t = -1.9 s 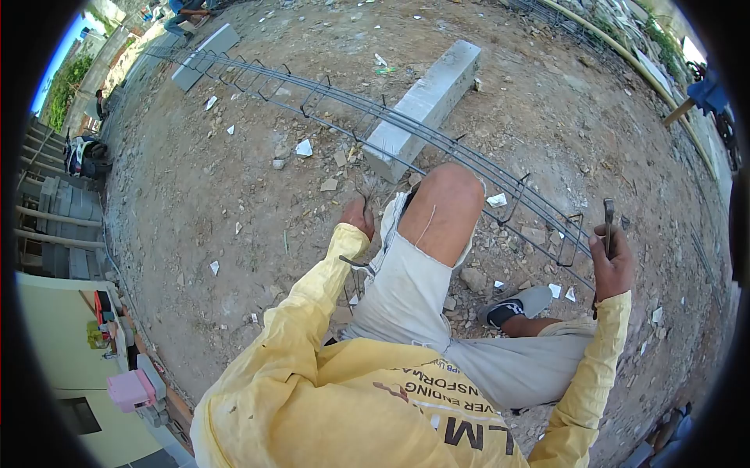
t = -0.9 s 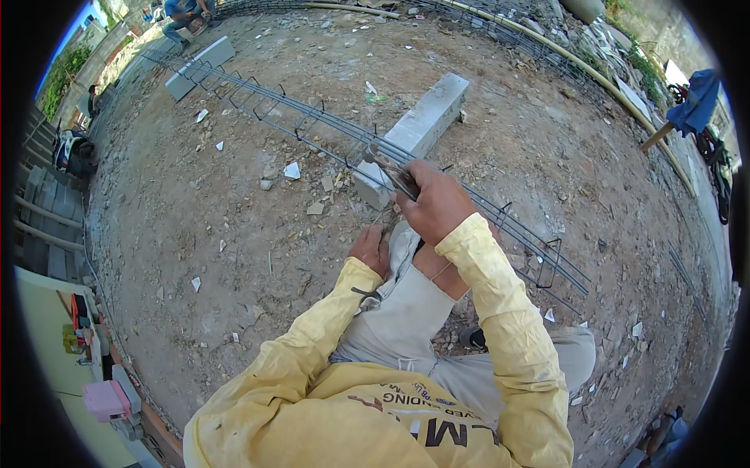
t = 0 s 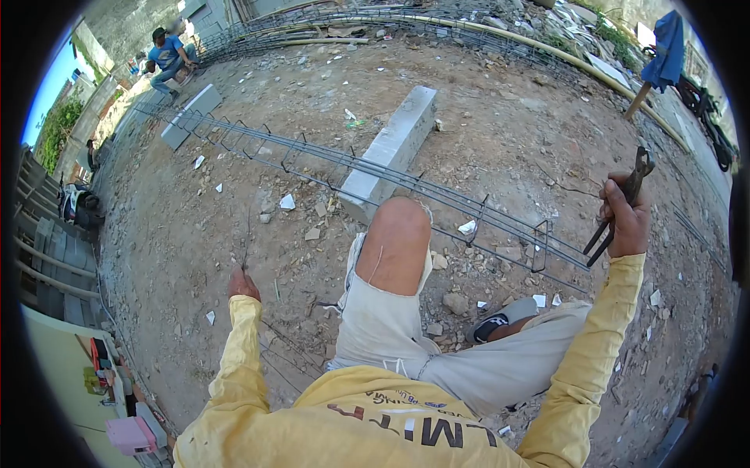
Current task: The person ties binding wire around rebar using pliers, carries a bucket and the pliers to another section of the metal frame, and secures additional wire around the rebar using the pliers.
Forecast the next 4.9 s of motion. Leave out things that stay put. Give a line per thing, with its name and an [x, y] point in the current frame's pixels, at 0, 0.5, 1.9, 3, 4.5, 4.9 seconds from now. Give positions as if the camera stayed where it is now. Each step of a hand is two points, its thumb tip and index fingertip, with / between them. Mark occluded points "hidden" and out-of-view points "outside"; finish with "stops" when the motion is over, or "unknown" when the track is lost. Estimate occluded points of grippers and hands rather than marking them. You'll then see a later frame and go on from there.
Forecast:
metal pincer pliers: [626, 197] [632, 230] [594, 223] [588, 225] [620, 254] [607, 247]
piece of binding wire: [582, 192] [597, 216] [567, 215] [562, 224] [590, 241] [588, 217]
left hand: [245, 273]/[242, 271] [279, 238]/[264, 227] [403, 208]/[404, 208] [451, 217]/[451, 209] [571, 244]/[567, 247] [574, 228]/[570, 235]
right hand: [609, 182]/[608, 176] [623, 213]/[623, 211] [585, 202]/[584, 203] [577, 211]/[579, 210] [610, 239]/[609, 238] [613, 225]/[607, 228]

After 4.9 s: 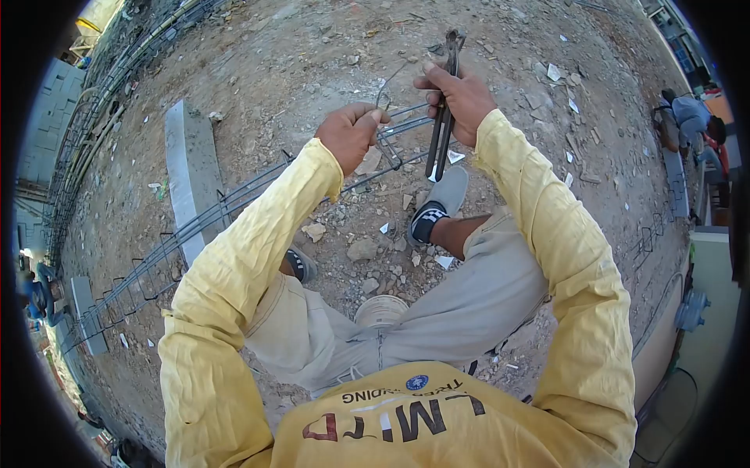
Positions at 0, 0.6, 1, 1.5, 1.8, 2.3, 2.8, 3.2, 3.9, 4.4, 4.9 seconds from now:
metal pincer pliers: [446, 96] [424, 103] [407, 106] [371, 100] [365, 97] [381, 95] [368, 97] [382, 96] [472, 158] [451, 177] [439, 196]
long rebar cage: [217, 219] [217, 219] [183, 252] [179, 252] [180, 254] [178, 254] [174, 257] [188, 246] [218, 220] [224, 211] [222, 211]
piece of binding wire: [387, 84] hidden hidden hidden hidden hidden hidden hidden [452, 97] hidden hidden
left hand: [379, 114]/[385, 122] [386, 120]/[386, 124] [271, 185]/[264, 176] [273, 200]/[262, 186] [271, 212]/[264, 204] [289, 229]/[279, 222] [275, 212]/[265, 212] [281, 228]/[272, 223] [365, 176]/[359, 167] [376, 172]/[373, 166] [389, 167]/[385, 166]
right hand: [431, 65]/[426, 73] [405, 88]/[407, 92] [385, 83]/[388, 81] [343, 91]/[353, 84] [338, 82]/[344, 81] [351, 80]/[354, 78] [337, 91]/[346, 83] [357, 76]/[361, 77] [457, 122]/[457, 125] [436, 175]/[440, 172] [431, 185]/[435, 183]

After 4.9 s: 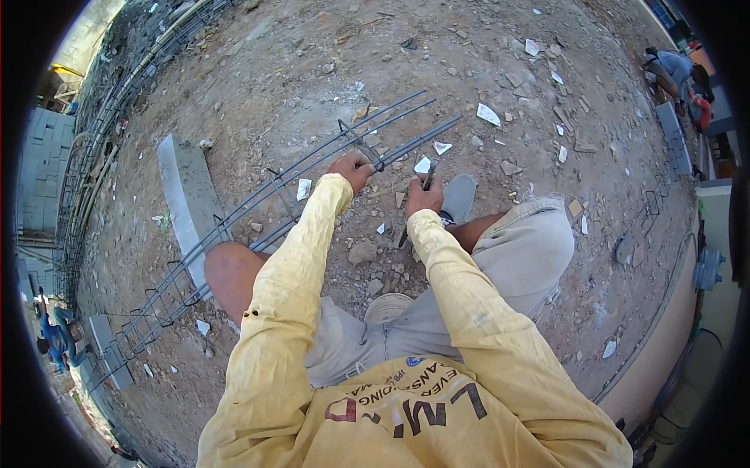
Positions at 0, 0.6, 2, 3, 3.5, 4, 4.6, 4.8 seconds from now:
metal pincer pliers: [424, 190] [418, 191] [402, 183] [401, 176] [398, 175] [396, 176] [401, 191] [400, 196]
left hand: [370, 169]/[367, 168] [377, 148]/[374, 162] [390, 169]/[382, 158] [374, 178]/[364, 167] [379, 175]/[377, 179] [369, 159]/[372, 165] [370, 192]/[386, 172] [366, 198]/[386, 172]
right hand: [415, 179]/[419, 177] [410, 184]/[414, 183] [387, 175]/[391, 172] [391, 176]/[395, 170] [391, 179]/[392, 174] [392, 179]/[394, 174] [388, 187]/[392, 185] [389, 193]/[397, 189]

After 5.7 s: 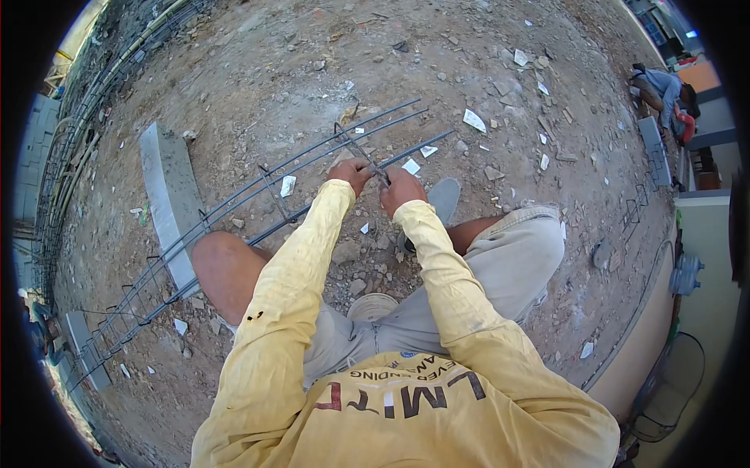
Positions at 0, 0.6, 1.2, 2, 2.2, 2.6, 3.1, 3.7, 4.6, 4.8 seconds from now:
metal pincer pliers: [386, 181] [397, 192] [406, 219] [407, 209] [403, 209] [406, 201] [411, 199] [403, 217] [409, 199] [406, 201]
long rebar cage: [207, 228] [204, 231] [197, 244] [199, 240] [199, 240] [199, 241] [198, 242] [196, 241] [289, 183] [305, 170]
left hand: [372, 171]/[369, 171] [375, 172]/[370, 173] [378, 152]/[368, 172] [382, 159]/[369, 175] [382, 161]/[370, 176] [382, 164]/[369, 172] [383, 164]/[371, 173] [383, 163]/[370, 180] [374, 156]/[364, 172] [370, 155]/[360, 168]
right hand: [383, 186]/[389, 180] [384, 192]/[387, 196] [406, 212]/[404, 214] [403, 229]/[409, 213] [401, 231]/[407, 210] [414, 222]/[410, 201] [417, 215]/[428, 201] [395, 233]/[407, 239] [416, 225]/[424, 221] [412, 229]/[417, 223]

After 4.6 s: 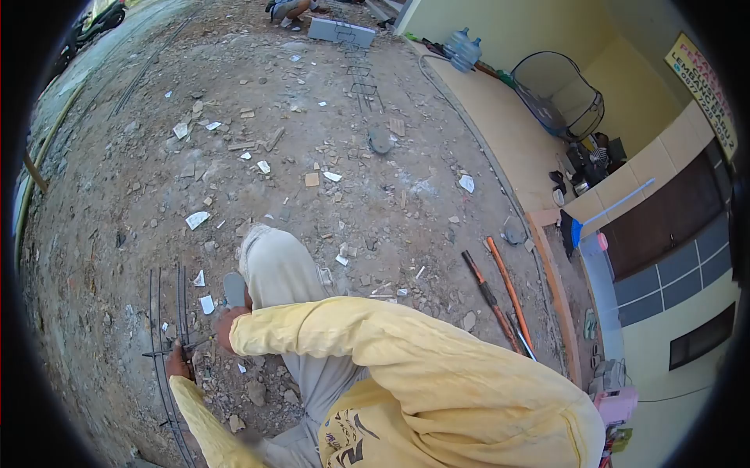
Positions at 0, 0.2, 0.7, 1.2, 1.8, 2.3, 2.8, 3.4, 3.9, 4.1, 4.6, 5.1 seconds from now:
metal pincer pliers: [207, 340] [207, 344] [200, 330] [204, 344] [215, 347] [211, 346] [211, 352] [212, 361] [214, 352] [216, 349] [210, 358] [210, 370]
long rebar cage: [173, 415] [165, 401] [159, 386] [164, 401] outside outside outside outside stops
left hand: [175, 340]/[187, 353] [174, 342]/[182, 355] [172, 342]/[182, 351] [173, 341]/[184, 354] [179, 342]/[187, 351] [176, 342]/[185, 349] [173, 347]/[180, 350] [157, 359]/[162, 358] [172, 351]/[188, 361] [177, 352]/[205, 358] [185, 358]/[207, 351] [192, 360]/[199, 358]
right hand: [228, 346]/[232, 335] [231, 350]/[231, 341] [231, 341]/[216, 319] [218, 349]/[233, 341] [231, 368]/[244, 356] [220, 351]/[222, 330] [211, 354]/[232, 358] [212, 365]/[225, 365] [225, 370]/[234, 359] [228, 358]/[227, 333] [213, 368]/[232, 368] [218, 372]/[214, 368]

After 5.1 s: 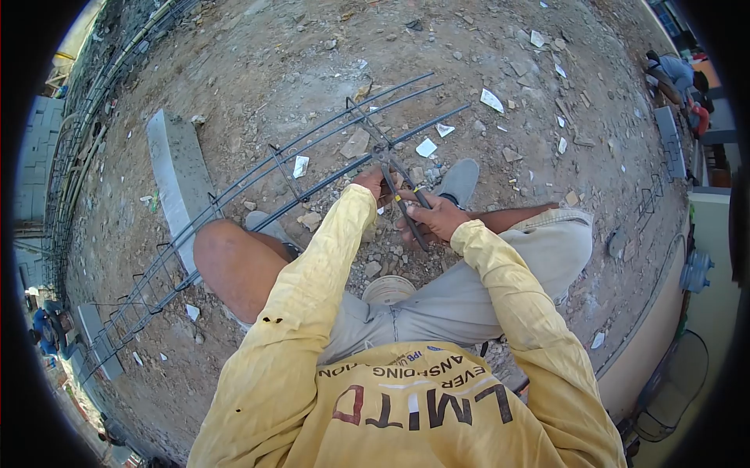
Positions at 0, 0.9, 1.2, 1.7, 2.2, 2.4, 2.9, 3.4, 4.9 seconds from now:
metal pincer pliers: [402, 197] [427, 149] [412, 169] [400, 177] [371, 202] [368, 203] [332, 192] [259, 65] [456, 14]
piece of binding wire: hidden hidden hidden [261, 333] [261, 333] [252, 333] [219, 364] [229, 196] [427, 6]
left hand: [387, 165]/[392, 171] [394, 161]/[404, 162] [371, 223]/[365, 216] [268, 322]/[267, 325] [271, 331]/[265, 333] [267, 335]/[263, 337] [228, 361]/[221, 361] [184, 280]/[187, 262] [372, 2]/outside
right hand: [410, 210]/[402, 199] [408, 186]/[410, 181] [405, 206]/[406, 202] [377, 189]/[382, 174] [372, 218]/[377, 215] [372, 220]/[376, 218] [330, 210]/[340, 208] [224, 25]/[230, 77] [435, 26]/[418, 35]

